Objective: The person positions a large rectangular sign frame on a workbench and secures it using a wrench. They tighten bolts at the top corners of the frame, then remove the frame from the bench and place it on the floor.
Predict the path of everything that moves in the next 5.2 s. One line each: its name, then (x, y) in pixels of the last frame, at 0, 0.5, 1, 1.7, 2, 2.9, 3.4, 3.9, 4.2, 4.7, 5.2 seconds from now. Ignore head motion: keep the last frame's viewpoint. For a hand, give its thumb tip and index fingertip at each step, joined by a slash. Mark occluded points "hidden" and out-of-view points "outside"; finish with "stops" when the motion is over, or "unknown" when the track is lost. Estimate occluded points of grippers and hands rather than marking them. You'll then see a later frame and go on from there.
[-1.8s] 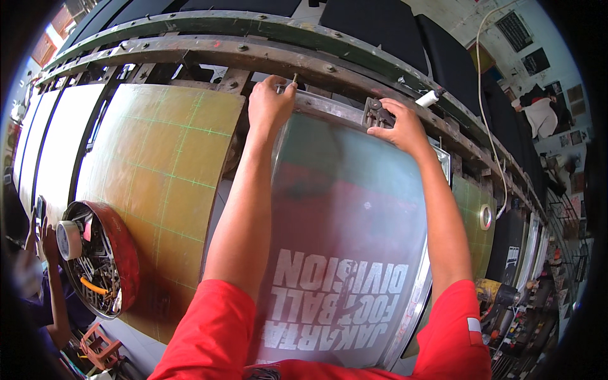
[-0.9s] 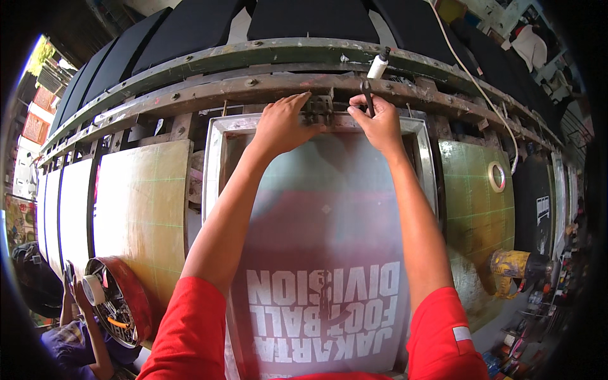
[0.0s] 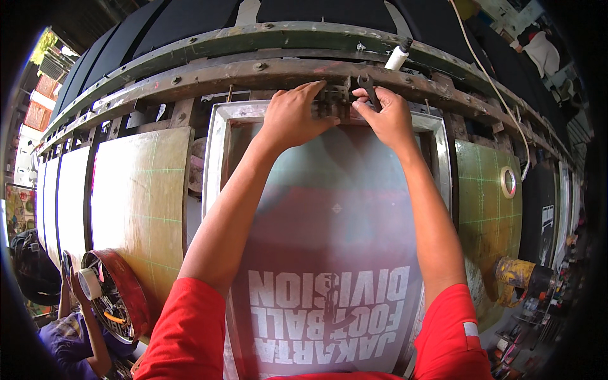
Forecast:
dark metal open-end wrench: (372, 96) (371, 96) (362, 96) (360, 99) (360, 97) (359, 96) (359, 96) (358, 96) (360, 94) (357, 95) (352, 94)
right hand: (358, 104)/(358, 96) (357, 105)/(358, 95) (344, 105)/(355, 101) (342, 105)/(352, 99) (343, 105)/(354, 102) (345, 105)/(351, 101) (342, 105)/(350, 100) (342, 106)/(348, 101) (343, 104)/(351, 99) (343, 100)/(353, 95) (343, 98)/(351, 86)

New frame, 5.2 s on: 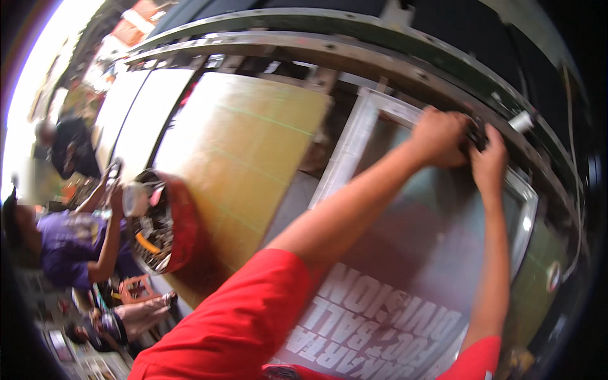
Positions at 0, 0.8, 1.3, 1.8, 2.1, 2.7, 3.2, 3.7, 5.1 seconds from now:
left hand: (460, 153)/(462, 124) (460, 153)/(459, 112) stops
right hand: (472, 137)/(481, 129) (464, 136)/(472, 131) (464, 136)/(473, 130) (459, 137)/(471, 131) (465, 136)/(473, 128) stops

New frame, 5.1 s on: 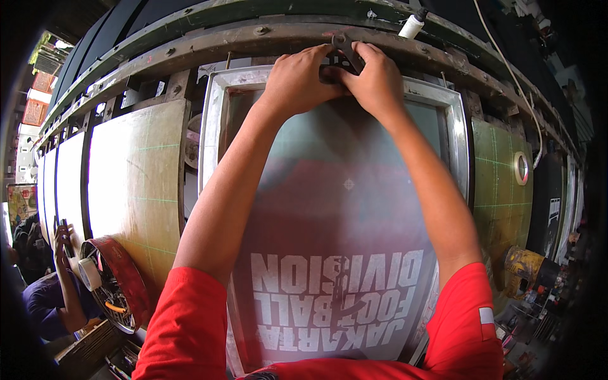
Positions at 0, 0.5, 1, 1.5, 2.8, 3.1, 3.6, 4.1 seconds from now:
dark metal open-end wrench: (352, 58) (348, 59) (364, 63) (400, 68) (394, 73) (387, 83) (411, 62) (339, 58)
left hand: (341, 88)/(326, 50) (340, 87)/(328, 51) (346, 91)/(328, 48) (345, 94)/(325, 47) (348, 93)/(328, 47) (349, 93)/(329, 47) (350, 93)/(328, 48) (344, 88)/(326, 67)
right hand: (339, 66)/(347, 58) (339, 68)/(349, 61) (362, 69)/(363, 64) (410, 51)/(412, 57) (388, 65)/(403, 72) (393, 91)/(398, 85) (388, 79)/(395, 76) (342, 70)/(343, 64)

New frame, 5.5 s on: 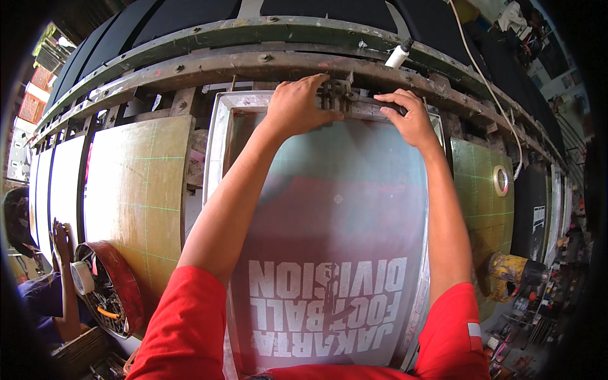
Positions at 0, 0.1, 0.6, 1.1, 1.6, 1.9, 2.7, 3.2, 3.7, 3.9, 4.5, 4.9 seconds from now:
dark metal open-end wrench: (378, 103) (377, 102) (372, 109) (389, 99) (392, 89) (349, 88) (349, 86) (368, 89) (375, 72) (376, 72) (364, 74) (396, 62)
left hand: (338, 118)/(320, 76) (337, 119)/(319, 76) (336, 117)/(320, 75) (337, 116)/(321, 75) (332, 114)/(319, 74) (333, 114)/(318, 76) (341, 116)/(320, 93) (341, 116)/(323, 79) (338, 116)/(323, 76) stops
right hand: (382, 110)/(377, 98) (380, 109)/(375, 97) (373, 117)/(370, 104) (380, 113)/(383, 107) (382, 96)/(384, 96) (342, 99)/(354, 97) (349, 98)/(353, 90) (363, 88)/(362, 83) (367, 82)/(369, 84) (368, 81)/(369, 83) (356, 83)/(358, 82) (383, 69)/(381, 69)

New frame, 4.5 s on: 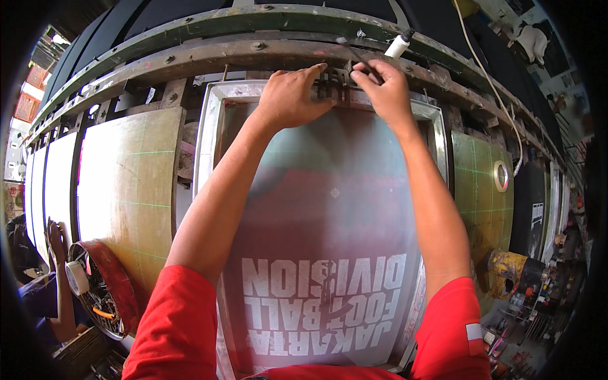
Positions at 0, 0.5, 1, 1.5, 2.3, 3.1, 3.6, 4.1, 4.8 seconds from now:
dark metal open-end wrench: (364, 63) (397, 51) (392, 54) (342, 65) (323, 70) (350, 72) (334, 71) (320, 69) (323, 71)
left hand: (333, 103)/(321, 63) (331, 104)/(317, 62) (328, 105)/(316, 61) (331, 103)/(317, 64) (321, 103)/(314, 76) (330, 105)/(316, 63) (330, 104)/(316, 77) (332, 104)/(316, 86) (335, 105)/(315, 90)
right hand: (355, 72)/(357, 71) (384, 58)/(381, 58) (379, 58)/(377, 58) (336, 78)/(338, 71) (328, 83)/(332, 79) (340, 87)/(351, 87) (334, 84)/(338, 81) (332, 82)/(330, 77) (335, 82)/(331, 73)

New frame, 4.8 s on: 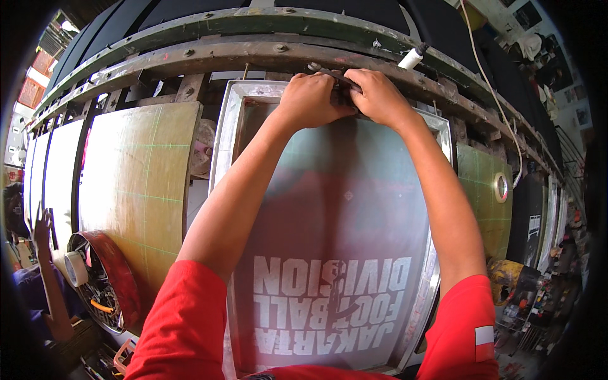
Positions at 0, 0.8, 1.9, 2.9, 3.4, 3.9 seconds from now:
dark metal open-end wrench: (340, 78) (408, 75) (384, 84) (337, 83) (365, 91) (364, 89)
left hand: (349, 111)/(331, 95) (347, 113)/(335, 71) (344, 113)/(335, 71) (344, 110)/(334, 98) (347, 113)/(333, 72) (346, 114)/(332, 73)
right hand: (351, 89)/(348, 80) (404, 80)/(406, 87) (382, 87)/(382, 85) (346, 90)/(345, 79) (362, 95)/(365, 87) (357, 94)/(365, 85)

